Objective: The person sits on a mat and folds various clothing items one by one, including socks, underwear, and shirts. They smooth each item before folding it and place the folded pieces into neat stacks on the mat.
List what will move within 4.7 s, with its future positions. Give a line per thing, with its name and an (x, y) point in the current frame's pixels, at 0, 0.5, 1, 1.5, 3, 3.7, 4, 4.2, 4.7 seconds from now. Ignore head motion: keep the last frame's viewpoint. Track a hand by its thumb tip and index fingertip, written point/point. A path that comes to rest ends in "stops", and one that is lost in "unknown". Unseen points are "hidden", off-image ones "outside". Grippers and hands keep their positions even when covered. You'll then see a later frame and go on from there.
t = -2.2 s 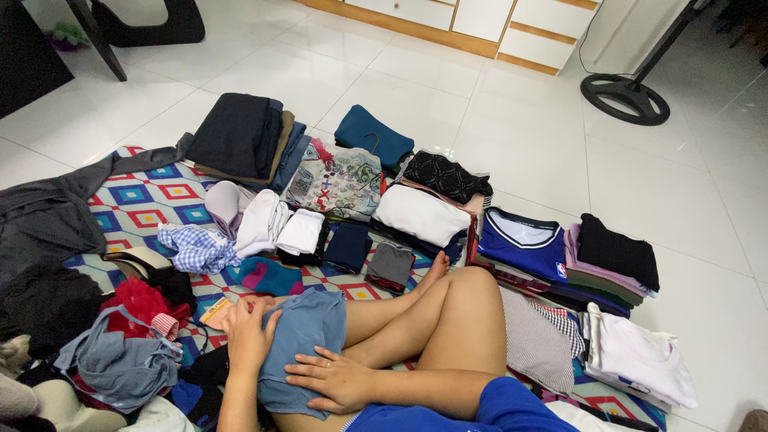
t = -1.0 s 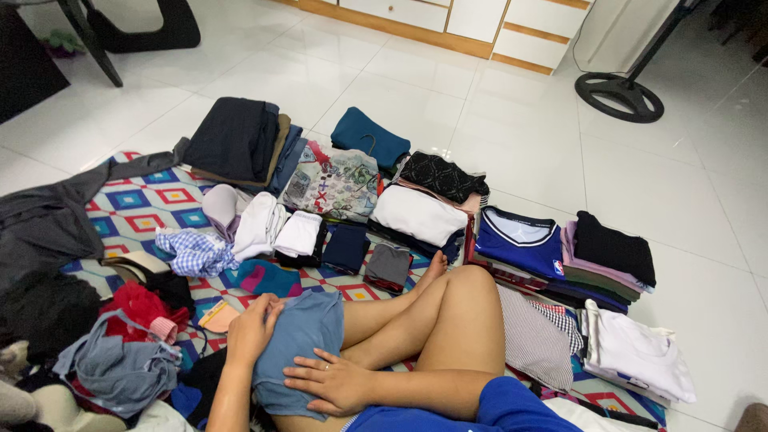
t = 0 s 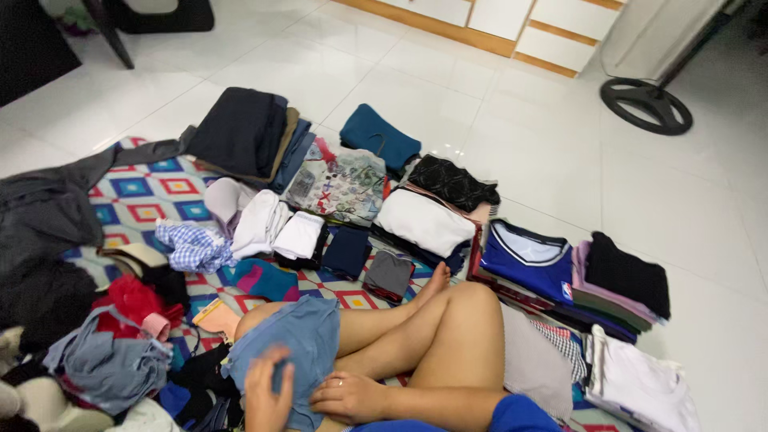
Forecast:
light blue underwear: (295, 350) (280, 370) (276, 386) (285, 380) (293, 368) (297, 356) (282, 368) (280, 371) (292, 372)
left hand: (297, 366)/(290, 351) (290, 409)/(280, 402) (251, 379)/(248, 397) (238, 427)/outside (261, 377)/(235, 372) (262, 383)/(259, 380) (246, 405)/(242, 402) (263, 408)/(256, 404) (291, 401)/(294, 371)
right hand: (330, 414)/(315, 407) (300, 387)/(297, 377) (279, 355)/(281, 345) outside/(248, 387) outside/(280, 404) (270, 410)/(270, 370) outside/(260, 383) outside/(255, 399) (312, 402)/(298, 399)

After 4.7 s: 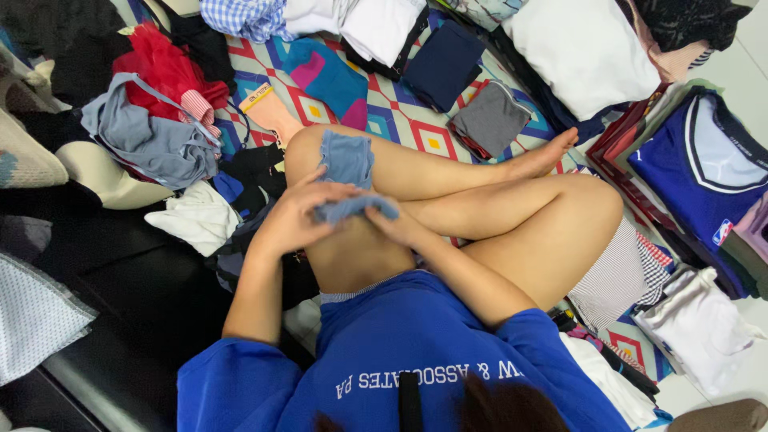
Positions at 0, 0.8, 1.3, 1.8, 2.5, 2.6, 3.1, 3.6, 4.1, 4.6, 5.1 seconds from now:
light blue underwear: (348, 180) (351, 170) (354, 172) (356, 173) (475, 122) (482, 120) hidden hidden hidden hidden hidden
folded gray and red underwear stack: (488, 120) (488, 120) (488, 120) (483, 124) (553, 88) (573, 85) (490, 120) (488, 111) stops
black and blue sock: (228, 186) (228, 186) (228, 186) (228, 186) (228, 186) (228, 186) (228, 186) (228, 186) (228, 186) (220, 191) (279, 185)
left hand: (342, 223)/(349, 195) (328, 143)/(317, 143) (337, 151)/(323, 133) (350, 151)/(335, 132) (454, 119)/(457, 110) (461, 119)/(465, 110) (452, 114)/(472, 112) (426, 178)/(429, 168) (287, 249)/(230, 224) (232, 208)/(218, 212) (341, 227)/(321, 210)
right hand: (364, 208)/(351, 198) (378, 146)/(367, 160) (386, 153)/(400, 147) (489, 118)/(527, 141) (571, 82)/(582, 80) (592, 84)/(594, 79) (526, 97)/(521, 108) (520, 96)/(554, 107) (502, 106)/(521, 92) (452, 130)/(460, 119) (363, 202)/(357, 199)

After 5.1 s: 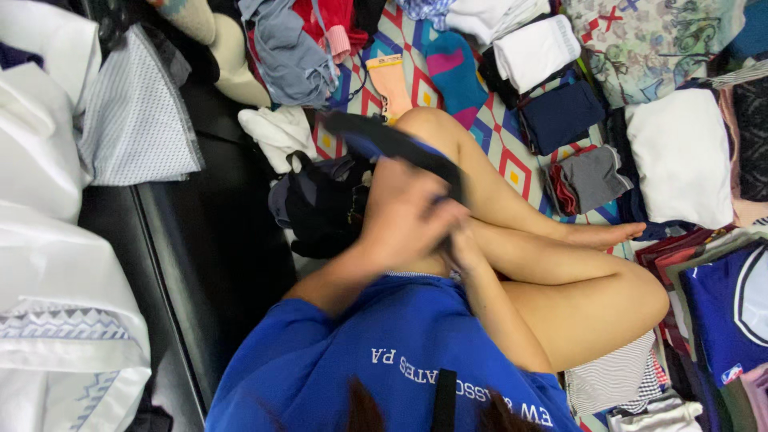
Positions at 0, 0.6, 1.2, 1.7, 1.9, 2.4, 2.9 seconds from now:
black and blue sock: (396, 144) (435, 180) hidden hidden hidden hidden hidden
gray-blue strappy garment: (292, 58) (298, 46) (429, 160) (331, 180) stops
red tulle garment with striped trim: (330, 22) (337, 23) (387, 108) (368, 87) stops
black and blue sock: hidden hidden (309, 41) (309, 41) (313, 46) (327, 61) (484, 158)
black garment: hidden hidden (266, 18) (266, 18) (267, 5) outside (374, 125)
left hand: (443, 203)/(430, 181) (332, 96)/(293, 61) (409, 202)/(419, 176) (313, 64)/(284, 32) (307, 69)/(290, 54) (346, 106)/(335, 74) (425, 172)/(424, 149)
right hand: (447, 198)/(442, 194) (433, 209)/(436, 177) (425, 203)/(446, 152) (373, 224)/(363, 200) (372, 234)/(361, 214) (389, 206)/(400, 166) (493, 188)/(495, 172)

